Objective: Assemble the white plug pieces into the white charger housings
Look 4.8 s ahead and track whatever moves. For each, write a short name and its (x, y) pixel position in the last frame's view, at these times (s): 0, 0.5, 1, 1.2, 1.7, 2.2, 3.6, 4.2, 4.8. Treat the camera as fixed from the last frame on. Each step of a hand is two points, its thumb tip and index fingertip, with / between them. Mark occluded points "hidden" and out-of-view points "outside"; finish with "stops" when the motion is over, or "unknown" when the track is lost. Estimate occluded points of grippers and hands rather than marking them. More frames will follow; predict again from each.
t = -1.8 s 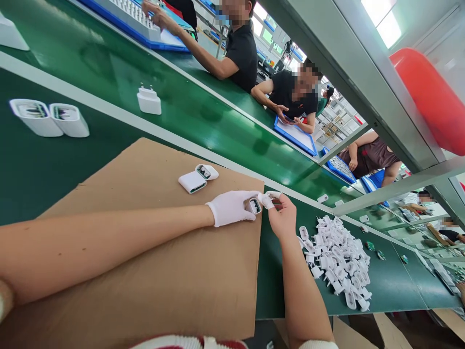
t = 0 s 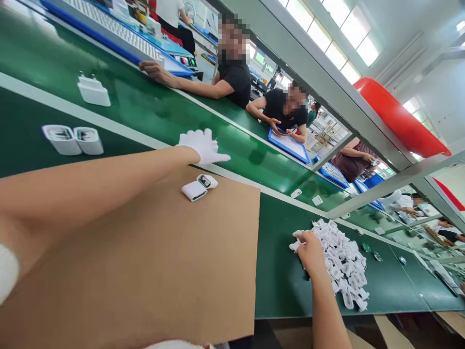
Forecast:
white charger housing: (227, 158) (201, 146) stops
white charger housing: (208, 181) (227, 187) (242, 197) (242, 196) (244, 201) (247, 201) hidden (123, 105) (123, 105)
white charger housing: (296, 193) (296, 193) (296, 193) (296, 193) (296, 193) (296, 193) (296, 193) (261, 186) (252, 205)
white two-pin plug piece: (230, 153) (202, 138) (202, 138) (202, 138) (202, 138) (202, 138) hidden hidden hidden
white two-pin plug piece: (299, 238) (265, 216) (263, 204) (256, 202) (253, 203) (252, 199) hidden (119, 93) (119, 93)
white two-pin plug piece: hidden hidden hidden hidden hidden hidden (305, 230) (295, 215) (266, 206)
left hand: (229, 162)/(207, 145) (228, 193)/(221, 193) (243, 204)/(241, 202) (246, 204)/(245, 201) (242, 215)/(252, 200) (252, 213)/(251, 210) unknown
right hand: (296, 244)/(291, 236) (255, 203)/(255, 199) (261, 204)/(256, 202) (251, 208)/(254, 204) (251, 207)/(253, 207) (260, 209)/(253, 203) (300, 235)/(298, 231) (262, 212)/(266, 205) (257, 209)/(250, 208)

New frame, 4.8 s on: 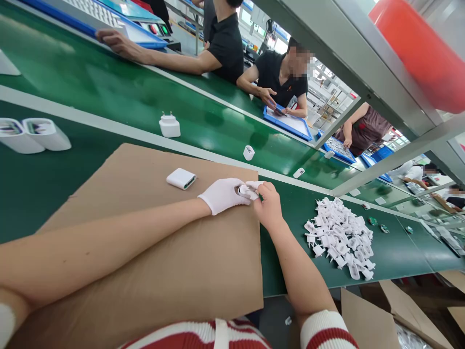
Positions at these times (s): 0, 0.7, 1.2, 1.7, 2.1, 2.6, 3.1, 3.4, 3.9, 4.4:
white charger housing: (243, 191) (245, 194) (244, 197) (237, 144) (216, 138) stops
white charger housing: (248, 152) (248, 152) (248, 152) (248, 152) (227, 140) (196, 122) (232, 186) (231, 185) (231, 186) (234, 190)
white two-pin plug piece: (251, 192) (251, 196) (251, 197) (242, 139) (217, 129) stops
white two-pin plug piece: hidden hidden hidden hidden hidden (296, 209) (254, 188) (249, 191) (242, 188) (242, 191)
left hand: (251, 202)/(243, 196) (248, 196)/(242, 198) (248, 198)/(246, 196) (243, 154)/(239, 150) (228, 144)/(219, 117) (207, 137)/(205, 129) (235, 196)/(242, 178) (234, 195)/(240, 175) (240, 194)/(238, 192) (239, 194)/(241, 190)
right hand: (255, 194)/(248, 193) (257, 199)/(247, 196) (255, 201)/(247, 198) (295, 214)/(303, 203) (305, 220)/(305, 210) (290, 208)/(293, 203) (246, 187)/(252, 177) (243, 191)/(244, 183) (246, 190)/(236, 183) (250, 196)/(240, 195)

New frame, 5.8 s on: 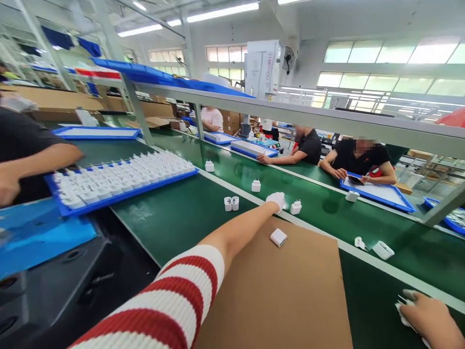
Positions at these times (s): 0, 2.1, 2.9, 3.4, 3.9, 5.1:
white charger housing: (280, 201) (321, 251) (303, 222) (278, 196) (237, 179) (237, 179)
white charger housing: (383, 250) (383, 250) (383, 250) (383, 250) (303, 211) (325, 251)
white two-pin plug piece: hidden (328, 251) (307, 221) (281, 193) (238, 174) (238, 174)
white two-pin plug piece: (360, 242) (360, 242) (360, 242) (293, 208) (316, 266) (331, 255)
left hand: (285, 203)/(282, 200) (327, 267)/(331, 255) (306, 231)/(300, 232) (283, 200)/(277, 200) (307, 211)/(301, 207) (331, 269)/(329, 260)

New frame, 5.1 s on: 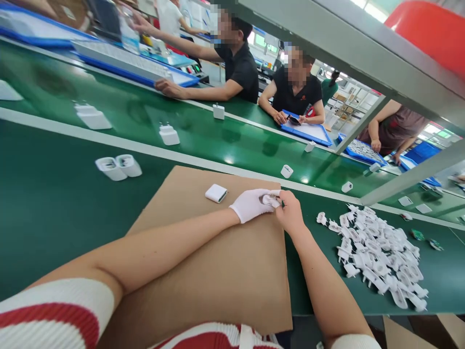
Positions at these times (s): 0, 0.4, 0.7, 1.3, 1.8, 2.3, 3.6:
white charger housing: (266, 201) (265, 204) (246, 167) (190, 148) stops
white charger housing: (286, 172) (286, 172) (286, 172) (286, 172) (255, 164) (280, 202) (270, 198)
white two-pin plug piece: (272, 202) (270, 205) (251, 161) (189, 139) stops
white two-pin plug piece: hidden hidden hidden (293, 209) (282, 217) (300, 205) (277, 198)
left hand: (275, 207)/(273, 200) (273, 207)/(269, 204) (258, 171)/(254, 173) (262, 163)/(256, 147) (266, 168)/(264, 162) (268, 200)/(278, 197) (276, 204)/(270, 202)
right hand: (277, 204)/(270, 201) (275, 203)/(270, 195) (316, 211)/(317, 202) (291, 207)/(291, 195) (283, 207)/(283, 211) (288, 197)/(291, 190) (281, 203)/(270, 196)

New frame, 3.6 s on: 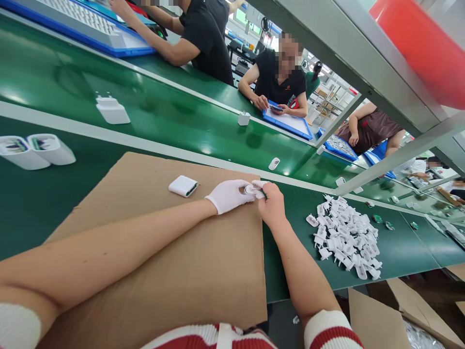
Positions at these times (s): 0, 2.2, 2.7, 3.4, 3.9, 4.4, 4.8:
white charger housing: (248, 190) hidden (166, 133) stops
white charger housing: (274, 164) (274, 164) (230, 150) (247, 194) (246, 196) (257, 174) (232, 151)
white two-pin plug piece: (256, 190) hidden (163, 123) stops
white two-pin plug piece: hidden (299, 201) (274, 202) (257, 196) (252, 197) (265, 173) (233, 144)
left hand: (257, 197)/(251, 194) (228, 148)/(223, 128) (232, 159)/(234, 156) (254, 201)/(251, 195) (255, 199)/(253, 196) (250, 175)/(238, 176) (228, 150)/(218, 147)
right hand: (262, 196)/(251, 188) (295, 201)/(292, 195) (261, 197)/(264, 182) (261, 192)/(256, 187) (264, 200)/(253, 197) (292, 191)/(298, 182) (302, 201)/(300, 193)

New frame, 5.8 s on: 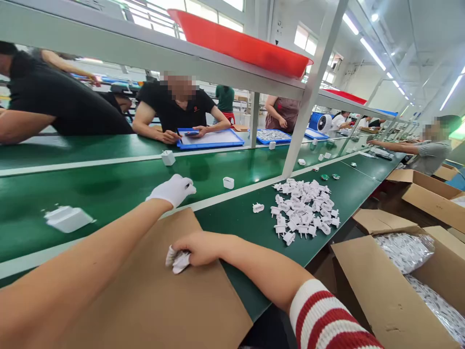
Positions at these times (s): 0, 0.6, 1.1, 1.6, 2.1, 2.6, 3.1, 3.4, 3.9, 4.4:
white charger housing: (187, 187) (99, 266) (118, 260) (115, 249) (113, 239) (78, 234) (45, 229) stops
white charger housing: (228, 182) (228, 182) (228, 182) (228, 182) (228, 182) (228, 182) (181, 220) (149, 245) (153, 247) (155, 246)
white two-pin plug piece: (180, 261) (168, 253) (136, 244) (124, 256) (131, 227) (87, 224) (37, 221) stops
white two-pin plug piece: (258, 207) (258, 207) (258, 207) (258, 207) (258, 207) (236, 205) (200, 218) (193, 235) (181, 225) (171, 237)
left hand: (195, 187)/(192, 186) (174, 238)/(179, 237) (191, 240)/(190, 233) unknown
right hand: (192, 261)/(175, 264) (199, 245)/(195, 236) (184, 225)/(188, 216) (198, 231)/(186, 234) (216, 215)/(209, 205) (238, 210)/(234, 200) (200, 221)/(206, 210) (195, 238)/(188, 232) (179, 226)/(185, 218) (189, 235)/(171, 237)

